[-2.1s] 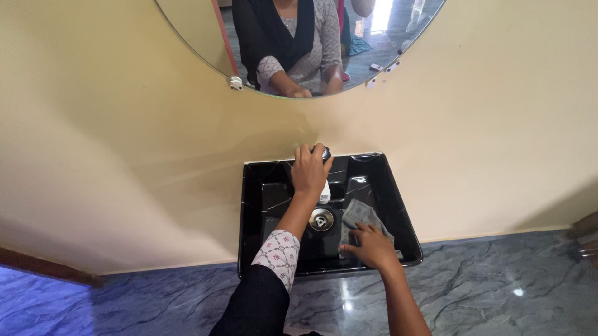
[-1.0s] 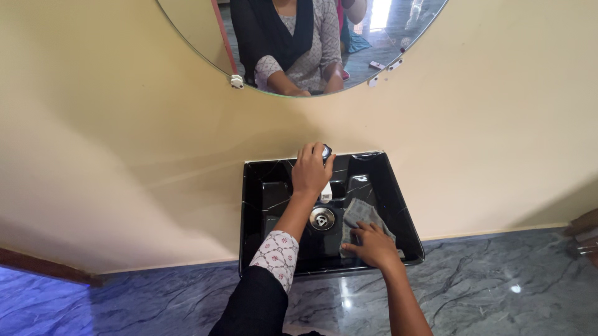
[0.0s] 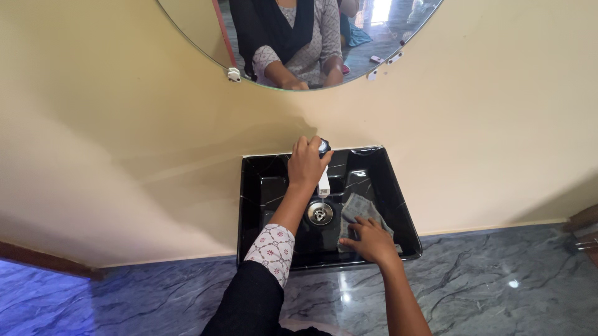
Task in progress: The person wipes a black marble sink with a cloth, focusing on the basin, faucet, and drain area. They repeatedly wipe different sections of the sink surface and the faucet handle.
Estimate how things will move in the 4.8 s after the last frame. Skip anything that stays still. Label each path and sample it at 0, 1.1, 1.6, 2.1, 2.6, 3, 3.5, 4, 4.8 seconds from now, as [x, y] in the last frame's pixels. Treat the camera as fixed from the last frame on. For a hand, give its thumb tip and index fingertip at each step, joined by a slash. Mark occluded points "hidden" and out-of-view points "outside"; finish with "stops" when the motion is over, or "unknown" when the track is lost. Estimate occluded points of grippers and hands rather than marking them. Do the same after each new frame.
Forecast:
grey cleaning cloth: [363, 218] [367, 223] [367, 223] [366, 218] [365, 222] [363, 222] [369, 212] [359, 197] [340, 178]
left hand: [331, 154]/[319, 146] [316, 226]/[300, 194] [329, 165]/[312, 144] [328, 159]/[316, 144] [327, 160]/[316, 143] [324, 162]/[311, 140] [309, 178]/[304, 164] [308, 187]/[308, 177] [309, 194]/[311, 182]
right hand: [339, 243]/[351, 226] [334, 242]/[341, 208] [332, 243]/[339, 213] [331, 243]/[339, 214] [337, 236]/[347, 217] [336, 239]/[349, 220] [357, 229]/[360, 207] [357, 214]/[350, 201] [350, 196]/[337, 186]

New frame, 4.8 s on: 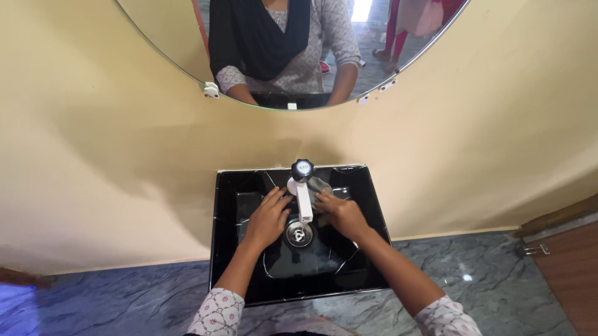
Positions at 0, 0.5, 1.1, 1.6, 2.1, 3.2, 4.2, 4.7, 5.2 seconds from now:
grey cleaning cloth: [320, 194] [335, 190] [364, 190] [360, 262] [335, 212] [235, 280] [259, 247] stops
left hand: [287, 211]/[289, 198] [288, 211]/[290, 197] [288, 214]/[291, 198] [288, 215]/[290, 195] [285, 216]/[288, 198] [221, 225]/[210, 206] [233, 228]/[219, 209] [235, 229]/[224, 212] [234, 229]/[224, 213]
right hand: [329, 213]/[316, 203] [331, 207]/[331, 197] [356, 211]/[349, 205] [367, 262]/[361, 263] [336, 212]/[332, 195] [251, 281]/[239, 277] [260, 258]/[268, 248] [264, 251]/[267, 247] [264, 253]/[266, 248]

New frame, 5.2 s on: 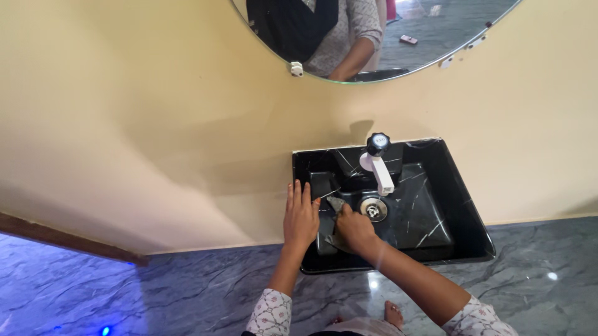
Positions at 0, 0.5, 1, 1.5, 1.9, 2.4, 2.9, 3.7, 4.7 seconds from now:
grey cleaning cloth: [337, 218] [338, 221] [340, 154] [329, 195] [327, 215] [352, 234] [457, 153] [405, 143] [407, 154]
left hand: [318, 199]/[306, 184] [319, 198]/[308, 182] [318, 197]/[308, 183] [324, 200]/[310, 184] [313, 201]/[320, 192] [333, 197]/[342, 195] [367, 168]/[354, 150] [365, 170]/[354, 150] [365, 169]/[373, 151]
right hand: [342, 224]/[343, 220] [345, 221]/[344, 210] [335, 170]/[350, 145] [331, 191]/[323, 180] [339, 208]/[339, 198] [369, 235]/[357, 223] [459, 148]/[458, 144] [401, 166]/[393, 157] [397, 153]/[396, 146]

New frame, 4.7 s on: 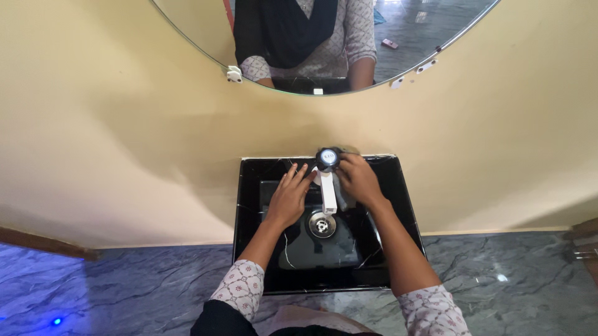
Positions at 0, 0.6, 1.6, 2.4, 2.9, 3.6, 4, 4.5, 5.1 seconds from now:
grey cleaning cloth: [348, 175] [344, 184] [343, 168] [341, 168] [340, 165] [316, 167] [340, 165] [315, 169] [337, 168]
left hand: [306, 188]/[314, 171] [308, 187]/[315, 172] [309, 183]/[299, 179] [325, 211]/[316, 165] [324, 214]/[318, 165] [307, 210]/[311, 178] [296, 189]/[315, 167] [293, 200]/[310, 184] [299, 187]/[317, 165]
right hand: [338, 174]/[338, 167] [341, 177]/[336, 164] [348, 184]/[337, 174] [351, 195]/[337, 177] [353, 191]/[337, 175] [347, 181]/[336, 171] [353, 195]/[339, 178] [344, 184]/[336, 177] [348, 194]/[337, 182]

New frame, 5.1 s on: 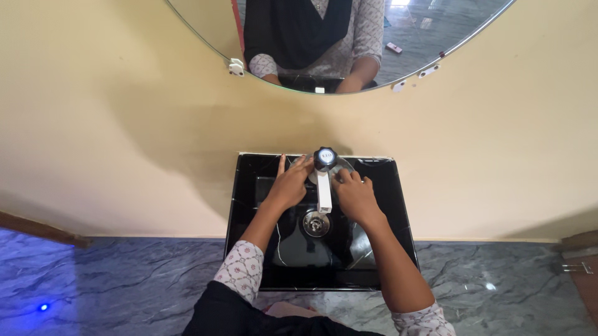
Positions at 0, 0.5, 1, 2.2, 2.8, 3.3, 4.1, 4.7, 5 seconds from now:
grey cleaning cloth: [335, 166] [317, 163] [310, 165] [320, 150] [343, 166] [349, 200] [355, 215] [392, 198] [364, 218]
left hand: [295, 183]/[314, 162] [297, 184]/[311, 166] [305, 187]/[309, 175] [324, 174]/[316, 148] [319, 174]/[308, 148] [318, 173]/[312, 153] [319, 175]/[313, 158] stops
right hand: [343, 192]/[334, 180] [343, 186]/[332, 170] [340, 180]/[334, 171] [323, 157]/[326, 148] [344, 174]/[339, 164] [352, 195]/[353, 193] [359, 217]/[354, 210] [424, 192]/[407, 174] [382, 214]/[374, 206]

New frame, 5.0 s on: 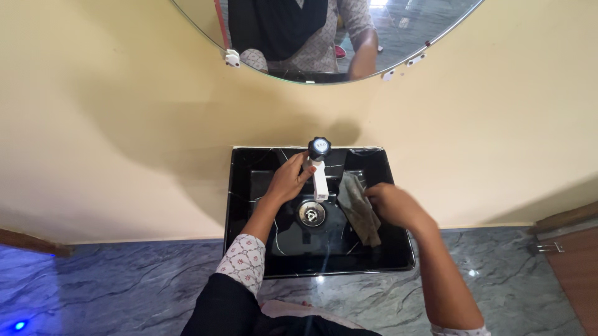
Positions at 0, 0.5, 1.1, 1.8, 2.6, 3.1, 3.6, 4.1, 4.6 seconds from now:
grey cleaning cloth: [359, 207] [360, 178] [356, 197] [362, 236] [287, 204] [268, 192] [249, 233] [256, 178] [250, 248]
left hand: [315, 167]/[309, 150] [316, 166]/[309, 150] [316, 168]/[309, 152] [300, 174]/[288, 154] [246, 193]/[230, 179] [234, 194]/[230, 182] [207, 196]/[237, 181] [208, 193]/[235, 179] [234, 192]/[238, 184]
right hand: [376, 203]/[368, 195] [335, 203]/[353, 174] [352, 198]/[353, 191] [366, 256]/[352, 240] [261, 221]/[284, 198] [257, 183]/[267, 172] [247, 228]/[239, 222] [236, 187]/[252, 172] [237, 272]/[250, 250]

